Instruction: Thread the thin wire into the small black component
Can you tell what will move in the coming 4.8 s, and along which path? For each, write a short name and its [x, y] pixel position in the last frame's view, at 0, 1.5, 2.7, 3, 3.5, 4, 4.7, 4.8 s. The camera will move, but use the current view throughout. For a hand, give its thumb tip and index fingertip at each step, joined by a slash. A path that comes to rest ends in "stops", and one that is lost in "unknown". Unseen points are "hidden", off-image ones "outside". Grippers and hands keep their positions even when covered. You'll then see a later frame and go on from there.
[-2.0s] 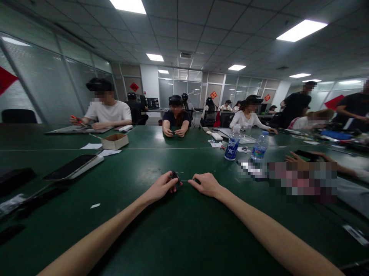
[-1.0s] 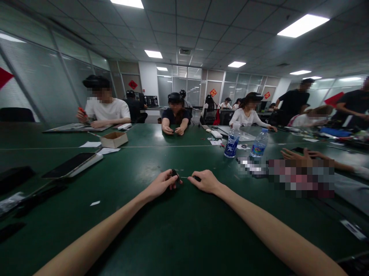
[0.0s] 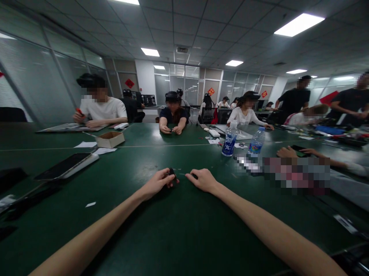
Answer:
right hand: [190, 173]/[192, 176] [187, 180]/[191, 179] [189, 175]/[191, 176] [188, 179]/[190, 178] stops

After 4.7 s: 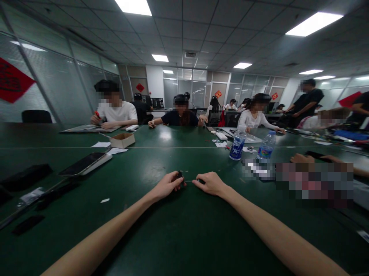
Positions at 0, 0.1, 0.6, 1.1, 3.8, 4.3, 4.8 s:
thin wire tool with black handle: [197, 181] [196, 180] [196, 179] [195, 179] [187, 178] stops
right hand: [195, 183]/[197, 182] [194, 182]/[197, 182] [194, 181]/[197, 181] [194, 180]/[198, 182] [185, 181]/[184, 178] stops

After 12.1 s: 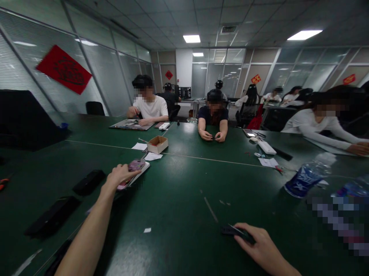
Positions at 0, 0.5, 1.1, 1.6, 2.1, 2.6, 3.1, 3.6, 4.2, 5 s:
small black component: [228, 232] [228, 232] [227, 227] [222, 226] [218, 234] [216, 231] [216, 227] [219, 230] stops
thin wire tool with black handle: [241, 234] [244, 235] [254, 239] [256, 255] [253, 267] [249, 269] [251, 274] outside outside outside
left hand: [139, 170]/[129, 169] [141, 169]/[131, 166] [241, 255]/[240, 235] [244, 262]/[243, 247] outside/[238, 264] outside/[231, 257] [232, 272]/[229, 254] outside/[233, 266] outside/[233, 267] outside/[229, 265]
right hand: [240, 240]/[234, 227] [243, 242]/[236, 232] [249, 246]/[243, 232] [257, 263]/[254, 256] outside/[257, 266] outside/[256, 264] outside/[259, 272] outside/[261, 275] outside outside

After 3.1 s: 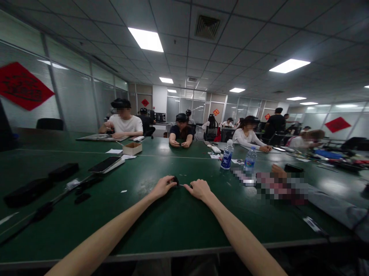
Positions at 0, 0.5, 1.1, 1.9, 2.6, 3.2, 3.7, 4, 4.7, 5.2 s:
thin wire tool with black handle: [187, 186] [188, 185] [188, 187] [188, 187] [188, 186] [198, 180] [189, 187] stops
right hand: [185, 185]/[193, 189] [186, 186]/[194, 189] [186, 187]/[194, 189] [186, 187]/[194, 189] [185, 187]/[193, 188] [196, 178]/[199, 184] [186, 188]/[193, 190] stops

